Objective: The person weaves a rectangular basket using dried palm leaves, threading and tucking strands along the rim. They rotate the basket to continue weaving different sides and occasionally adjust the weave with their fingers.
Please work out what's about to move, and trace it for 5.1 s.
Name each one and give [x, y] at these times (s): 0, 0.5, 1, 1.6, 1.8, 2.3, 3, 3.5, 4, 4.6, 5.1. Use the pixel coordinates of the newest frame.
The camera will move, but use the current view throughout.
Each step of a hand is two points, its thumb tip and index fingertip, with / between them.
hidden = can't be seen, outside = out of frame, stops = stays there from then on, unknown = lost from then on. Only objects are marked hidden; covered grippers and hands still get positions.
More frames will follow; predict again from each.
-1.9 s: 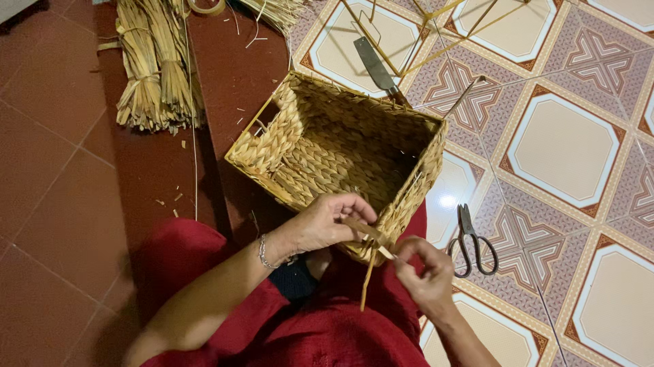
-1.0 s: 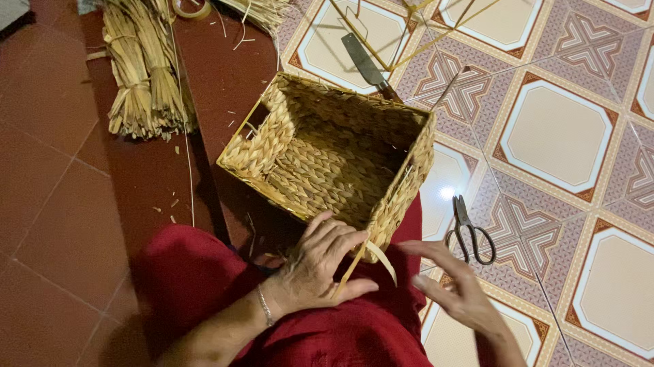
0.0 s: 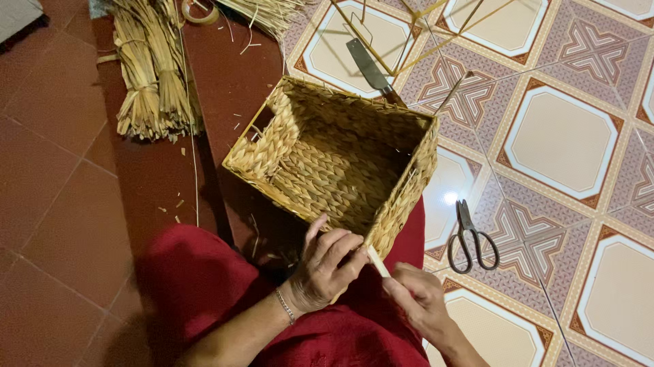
rectangular woven basket: [333, 165] [330, 163] [334, 158] [339, 142] [327, 154] [315, 163] [325, 172] [320, 174] stops
pale dried palm leaf strand: [379, 265] [319, 315] [315, 215] [367, 186] [367, 186] [405, 169] [387, 137] [391, 135] [405, 142] [411, 140] [411, 142]
left hand: [366, 263]/[367, 249] [352, 261]/[355, 247] [330, 202]/[334, 195] [309, 193]/[311, 186] [317, 205]/[314, 205] [392, 256]/[392, 177] [342, 138]/[341, 133] [349, 139]/[350, 143] [398, 158]/[395, 148] [404, 164]/[410, 152] [409, 165]/[413, 145]
right hand: [386, 279]/[391, 294] [375, 272]/[369, 263] [391, 214]/[389, 187] [433, 174]/[435, 144] [430, 143]/[425, 125] [431, 159]/[424, 150] [418, 174]/[423, 155] [413, 175]/[422, 161] [413, 181]/[430, 170] stops

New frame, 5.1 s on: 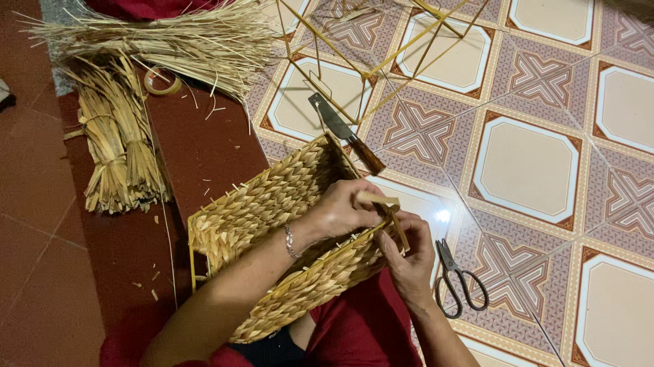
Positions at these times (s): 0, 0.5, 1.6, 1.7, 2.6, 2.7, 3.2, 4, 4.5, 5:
pale dried palm leaf strand: [376, 200] [380, 205] [435, 281] [434, 280] [434, 306] [434, 305] [355, 197] [363, 202] [372, 215] [374, 216]
left hand: [379, 220]/[381, 198] [384, 225]/[385, 196] [404, 231]/[379, 229] [401, 225]/[381, 222] [383, 245]/[383, 239] [385, 245]/[391, 227] [370, 203]/[374, 202] [339, 175]/[341, 170] [372, 226]/[376, 212] [375, 232]/[378, 215]
right hand: [382, 235]/[396, 226] [385, 239]/[390, 223] [454, 241]/[429, 250] [419, 243]/[408, 258] [418, 263]/[418, 286] [420, 261]/[420, 282] [396, 239]/[393, 225] [379, 241]/[392, 226] [379, 241]/[395, 223] [379, 243]/[399, 236]

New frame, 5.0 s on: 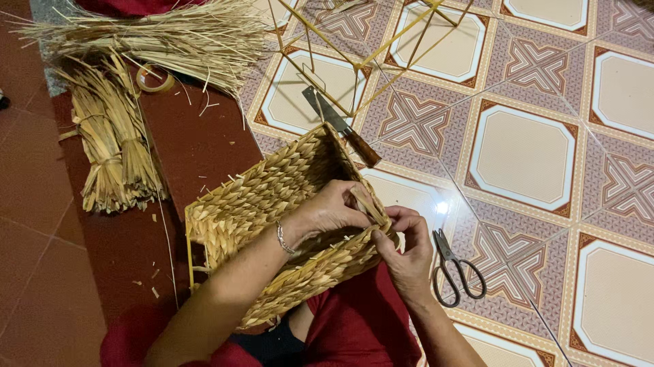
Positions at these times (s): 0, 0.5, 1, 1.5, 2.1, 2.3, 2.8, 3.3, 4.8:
pale dried palm leaf strand: [370, 208] [370, 208] [394, 243] [392, 242] [378, 241] [371, 250] [347, 197] [355, 199] [367, 215]
left hand: [371, 224]/[374, 207] [374, 222]/[376, 208] [368, 215]/[370, 205] [369, 222]/[377, 209] [369, 227]/[367, 219] [369, 238]/[367, 228] [347, 191]/[345, 174] [339, 188]/[347, 172] [372, 224]/[374, 210]
right hand: [376, 234]/[395, 227] [376, 233]/[387, 225] [422, 267]/[426, 269] [400, 259]/[397, 242] [377, 258]/[378, 264] [364, 271]/[371, 279] [377, 230]/[386, 207] [377, 229]/[389, 211] [375, 232]/[388, 229]

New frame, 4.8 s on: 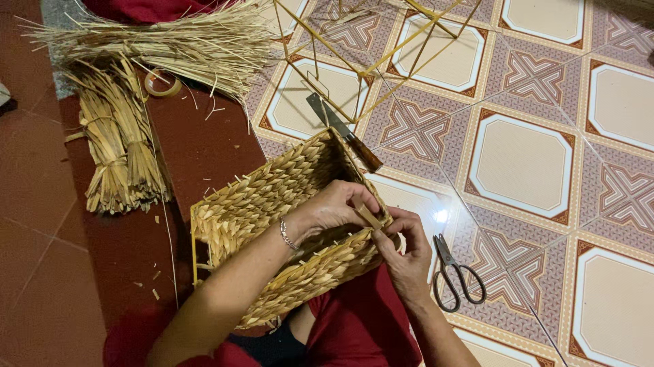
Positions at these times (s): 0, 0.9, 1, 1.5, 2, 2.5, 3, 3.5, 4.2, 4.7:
pale dried palm leaf strand: [368, 216] [380, 249] [381, 251] [375, 237] [370, 246] [342, 202] [352, 211] [357, 209] [360, 214] [362, 214]
left hand: [372, 225]/[375, 211] [367, 220]/[375, 209] [369, 222]/[377, 212] [366, 222]/[362, 220] [362, 237]/[364, 227] [364, 209]/[361, 221] [346, 200]/[349, 183] [346, 203]/[351, 200] [357, 226]/[363, 212] [357, 223]/[369, 209]
right hand: [376, 233]/[388, 230] [387, 281]/[392, 280] [389, 284]/[392, 283] [371, 252]/[372, 265] [361, 266]/[373, 274] [378, 228]/[389, 206] [362, 233]/[387, 207] [365, 234]/[388, 209] [366, 235]/[389, 208] [365, 233]/[398, 212]

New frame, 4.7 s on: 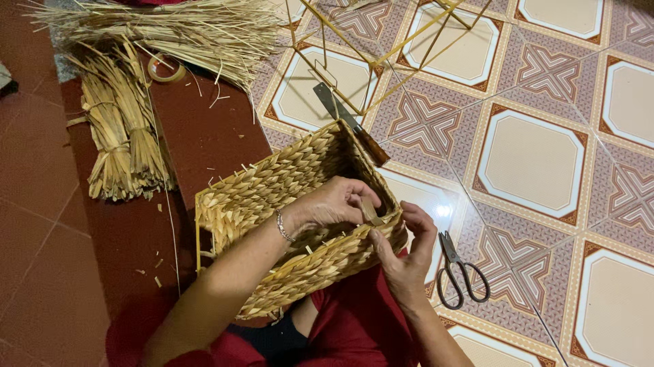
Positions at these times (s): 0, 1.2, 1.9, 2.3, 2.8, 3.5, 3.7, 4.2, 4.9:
pale dried palm leaf strand: [370, 212] [370, 214] [368, 216] [373, 233] [375, 243] [373, 261] [367, 254] [374, 255] [374, 244]
left hand: [364, 221]/[377, 206] [363, 224]/[376, 204] [364, 218]/[375, 204] [367, 222]/[371, 223] [369, 220]/[374, 216] [366, 230]/[365, 227] [369, 228]/[370, 219] [369, 231]/[368, 230] [375, 240]/[370, 211]
right hand: [373, 232]/[407, 212] [366, 241]/[371, 230] [368, 230]/[377, 229] [383, 253]/[388, 254] [385, 278]/[387, 267] [390, 281]/[383, 278] [373, 253]/[372, 253] [371, 253]/[377, 269] [380, 257]/[378, 269]

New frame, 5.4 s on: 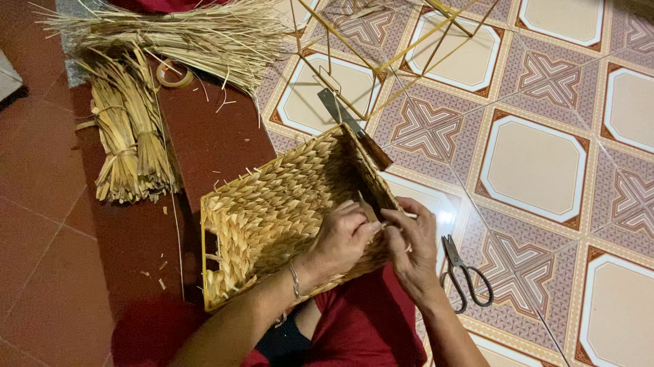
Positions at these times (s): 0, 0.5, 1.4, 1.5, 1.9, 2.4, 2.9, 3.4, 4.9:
pale dried palm leaf strand: [368, 211] [361, 195] [371, 216] [370, 217] [370, 218] [372, 219] [372, 220] [376, 249] [370, 250]
left hand: [377, 222]/[374, 227] [371, 204]/[369, 196] [362, 208]/[373, 205] [368, 212]/[375, 207] [368, 223]/[375, 218] [370, 230]/[382, 215] [370, 226]/[380, 210] [372, 229]/[376, 220] [361, 247]/[360, 233]
right hand: [395, 229]/[390, 214] [382, 227]/[382, 217] [374, 239]/[387, 214] [375, 239]/[388, 212] [375, 238]/[387, 210] [374, 238]/[397, 213] [371, 239]/[387, 233] [379, 267]/[388, 269] [367, 270]/[372, 279]

